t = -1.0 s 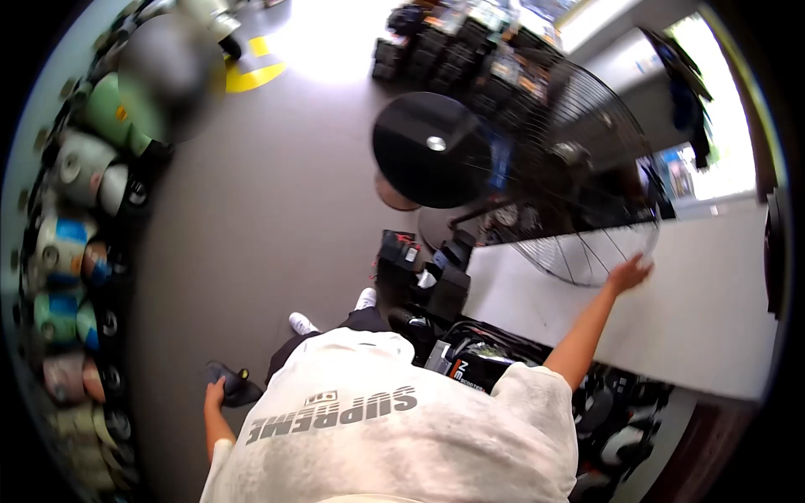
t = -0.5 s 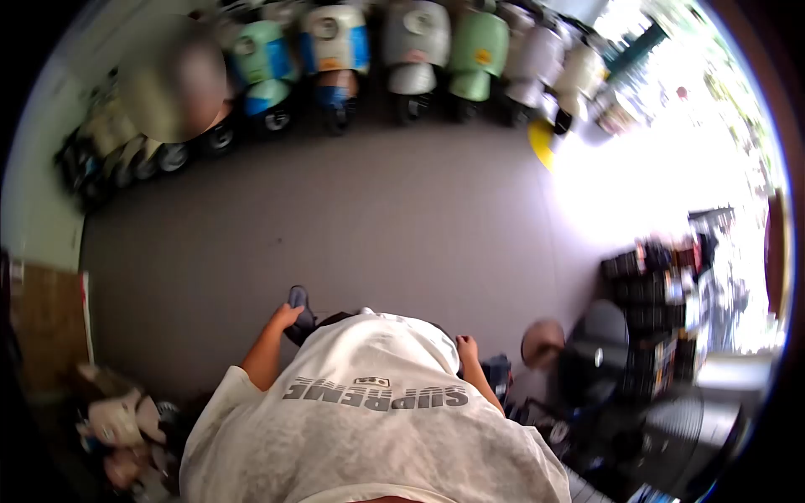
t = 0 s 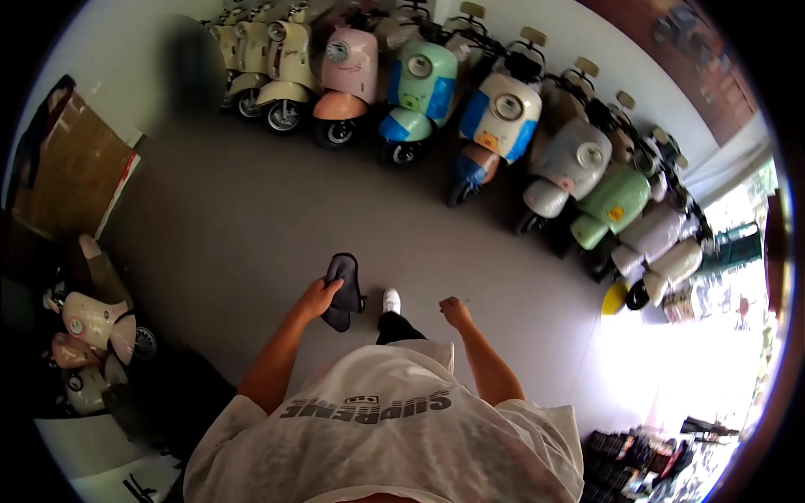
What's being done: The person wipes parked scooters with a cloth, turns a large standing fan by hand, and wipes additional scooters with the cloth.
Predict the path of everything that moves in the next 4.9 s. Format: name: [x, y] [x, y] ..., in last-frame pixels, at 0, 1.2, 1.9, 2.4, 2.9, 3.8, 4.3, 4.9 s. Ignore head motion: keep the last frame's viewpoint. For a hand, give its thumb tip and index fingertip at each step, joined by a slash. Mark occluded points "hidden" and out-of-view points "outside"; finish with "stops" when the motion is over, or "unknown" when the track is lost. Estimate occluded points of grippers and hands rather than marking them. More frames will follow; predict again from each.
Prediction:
dark gray cleaning cloth: [342, 290] [319, 64] [329, 26] [342, 41] [342, 42] [346, 36] [344, 51] [342, 34]
left hand: [341, 282]/[337, 289] [307, 64]/[304, 68] [327, 19]/[323, 16] [346, 42]/[346, 30] [349, 39]/[349, 29] [358, 42]/[357, 31] [342, 40]/[336, 40] [355, 36]/[348, 27]
right hand: [439, 302]/[441, 303] [335, 59]/[337, 63] [339, 28]/[338, 33] [341, 79]/[340, 81] [333, 77]/[335, 81] [350, 51]/[354, 49] [372, 11]/[375, 5] [385, 23]/[393, 24]

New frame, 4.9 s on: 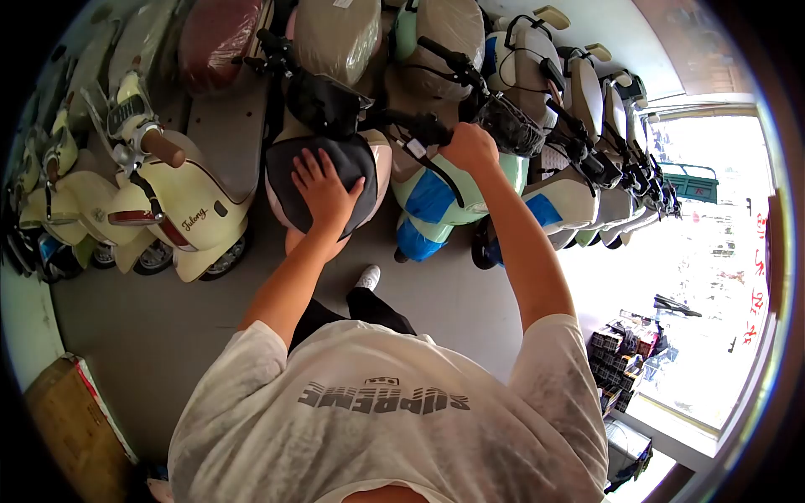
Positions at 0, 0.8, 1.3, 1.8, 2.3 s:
dark gray cleaning cloth: [321, 182] [311, 175] [302, 223] [329, 236] [311, 214]
left hand: [360, 179]/[321, 149] [308, 146]/[266, 141] [286, 202]/[291, 199] [317, 202]/[337, 197] [305, 205]/[310, 216]

